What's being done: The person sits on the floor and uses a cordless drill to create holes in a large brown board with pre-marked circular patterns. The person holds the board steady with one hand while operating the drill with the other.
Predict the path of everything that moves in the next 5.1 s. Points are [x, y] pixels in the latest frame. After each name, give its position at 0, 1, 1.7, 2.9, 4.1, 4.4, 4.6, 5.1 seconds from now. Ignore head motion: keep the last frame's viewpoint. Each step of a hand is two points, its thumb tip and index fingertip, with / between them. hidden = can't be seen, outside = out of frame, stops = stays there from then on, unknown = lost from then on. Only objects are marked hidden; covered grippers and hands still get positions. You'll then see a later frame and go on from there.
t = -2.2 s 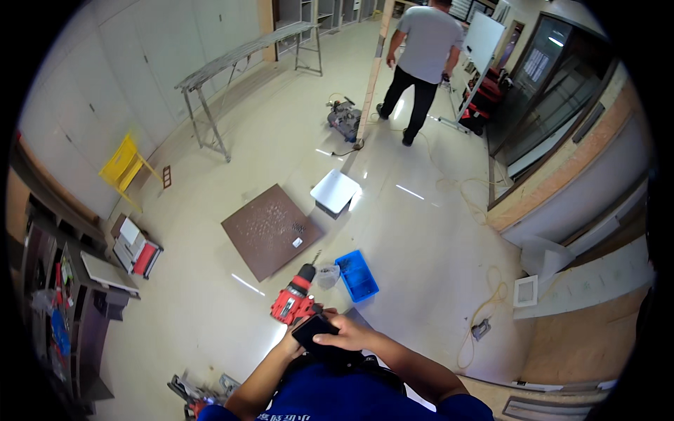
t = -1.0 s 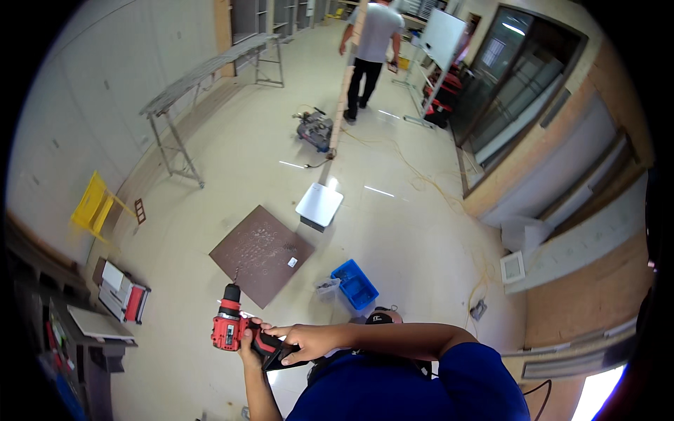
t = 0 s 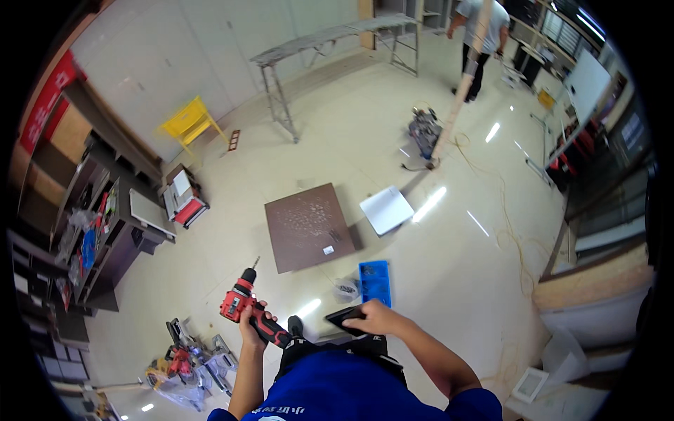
red and black cordless drill: [238, 301] [196, 320] [217, 293] [279, 264] [294, 271] [290, 262] [289, 255] [278, 232]
black smartphone: [344, 318] [368, 326] [394, 314] [293, 251] [303, 252] [296, 242] [293, 238] [290, 226]
small dark stool with white top: hidden hidden hidden [311, 287] [333, 354] [328, 341] [331, 325] [309, 279]
left hand: [248, 305]/[253, 296] [203, 327]/[208, 322] [225, 299]/[229, 296] [284, 267]/[288, 266] [294, 275]/[302, 274] [291, 265]/[299, 265] [290, 259]/[295, 258] [283, 235]/[286, 230]
right hand: [344, 325]/[349, 321] [379, 312]/[386, 316] [401, 307]/[408, 309] [306, 263]/[298, 270] [355, 362]/[355, 358] [346, 343]/[346, 342] [353, 331]/[354, 330] [296, 234]/[293, 236]

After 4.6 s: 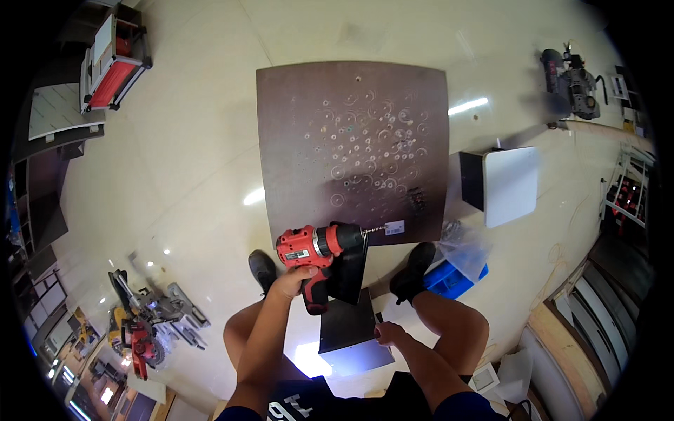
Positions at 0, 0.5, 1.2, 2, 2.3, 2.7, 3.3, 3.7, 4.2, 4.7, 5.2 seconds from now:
red and black cordless drill: [309, 246] [289, 193] [324, 282] [339, 312] [362, 327] [341, 338] [340, 301] [345, 297] [407, 399] [415, 397] [389, 396]
black smartphone: [350, 269] [346, 220] [502, 208] [512, 200] stops
small dark stool with white top: [351, 333] [357, 312] stops
left hand: [313, 270]/[322, 252] [307, 214]/[313, 187] [334, 303]/[343, 275] [352, 326]/[360, 298] [374, 345]/[381, 314] [354, 356]/[362, 331] [360, 317]/[366, 301] [361, 312]/[368, 294] [393, 411]/[404, 408] [396, 409]/[407, 403] [378, 404]/[395, 397]
right hand: [377, 340]/[377, 335] [343, 210]/[328, 202] [492, 199]/[489, 202] [437, 388]/[437, 373] [412, 406]/[413, 376] [406, 407]/[403, 386] [404, 413]/[417, 405] [404, 414]/[416, 407] [409, 418]/[411, 414] [409, 415]/[415, 416] [415, 406]/[417, 408]

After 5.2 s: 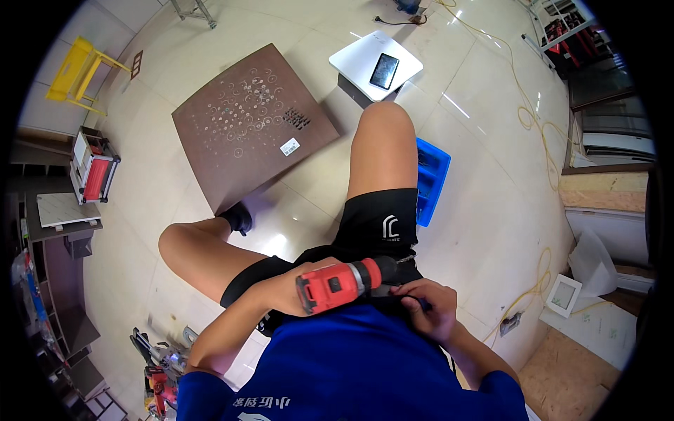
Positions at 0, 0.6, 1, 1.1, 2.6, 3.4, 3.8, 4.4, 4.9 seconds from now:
red and black cordless drill: [337, 285] [328, 243] [336, 246] [337, 248] [311, 86] [274, 72] [276, 73] [276, 73] [269, 73]
left hand: [331, 306]/[347, 284] [335, 272]/[349, 258] [334, 276]/[350, 251] [331, 274]/[350, 250] [291, 183]/[295, 171] [292, 175]/[295, 163] [288, 177]/[290, 165] stops
right hand: [400, 297]/[405, 298] [416, 290]/[411, 276] [412, 285]/[409, 277] [410, 282]/[408, 276] [310, 103]/[311, 101] [280, 84]/[282, 81] [282, 83]/[286, 83] [283, 84]/[284, 80] [275, 82]/[280, 82]

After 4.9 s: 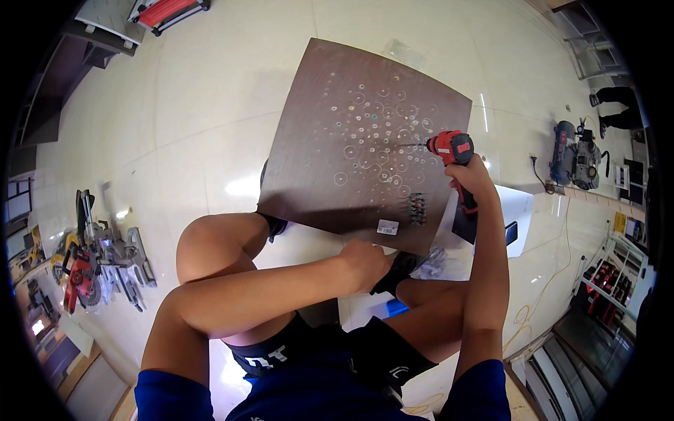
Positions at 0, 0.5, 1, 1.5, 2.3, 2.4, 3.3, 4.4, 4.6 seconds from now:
red and black cordless drill: [453, 148] [458, 149] [456, 146] [453, 148] [454, 143] [456, 143] [448, 133] [455, 140] [450, 142]
left hand: [368, 280]/[376, 264] [369, 280]/[381, 268] [367, 259]/[374, 245] [323, 209]/[335, 181] [319, 213]/[331, 181] [320, 217]/[331, 181] unknown
right hand: [448, 168]/[449, 168] [453, 170]/[455, 169] [457, 166]/[459, 165] [459, 168]/[462, 164] [464, 162]/[467, 155] [465, 160]/[468, 154] [462, 156]/[456, 145] [465, 162]/[464, 153] [462, 162]/[462, 153]

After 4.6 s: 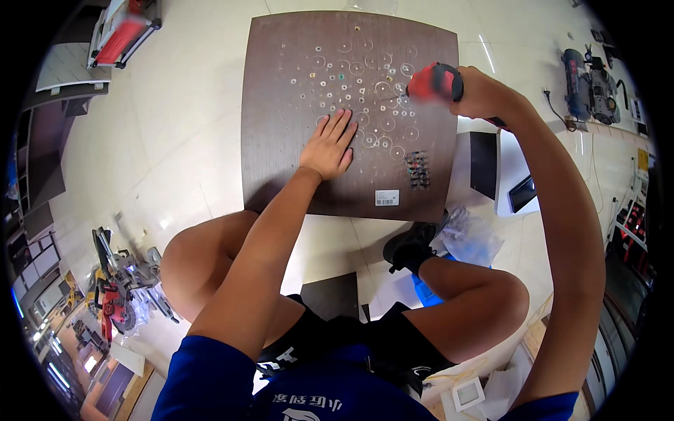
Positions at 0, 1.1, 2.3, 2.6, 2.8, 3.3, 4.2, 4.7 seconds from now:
red and black cordless drill: [436, 84] [448, 82] [444, 79] [431, 79] [430, 80] [457, 94] [474, 170] [475, 169]
right hand: [456, 106]/[454, 95] [462, 107]/[460, 94] [460, 106]/[459, 93] [449, 105]/[446, 90] [450, 104]/[448, 90] [465, 121]/[469, 114] [474, 191]/[475, 182] [474, 190]/[474, 182]

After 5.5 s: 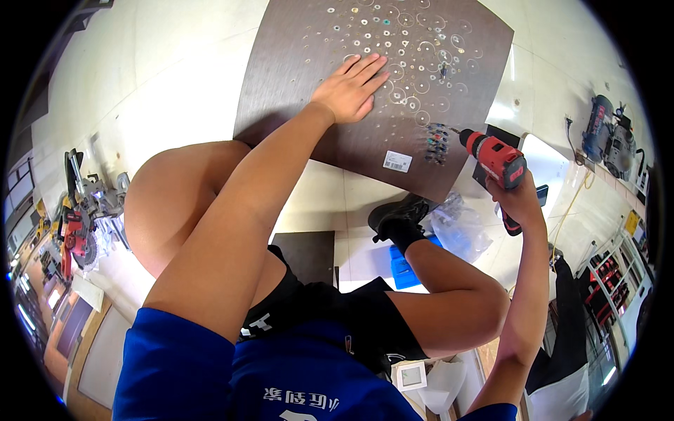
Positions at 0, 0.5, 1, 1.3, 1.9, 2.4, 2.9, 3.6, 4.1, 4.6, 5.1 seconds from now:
red and black cordless drill: [499, 161] [500, 160] [499, 161] [492, 148] [496, 150] [499, 155] [502, 160] [497, 155] [495, 155] [484, 152] [490, 152]
right hand: [491, 181]/[493, 173] [491, 180]/[491, 172] [492, 182]/[492, 170] [488, 175]/[490, 167] [488, 173]/[490, 163] [491, 181]/[491, 172] [491, 184]/[493, 173] [482, 176]/[484, 167] [480, 178]/[482, 167] stops

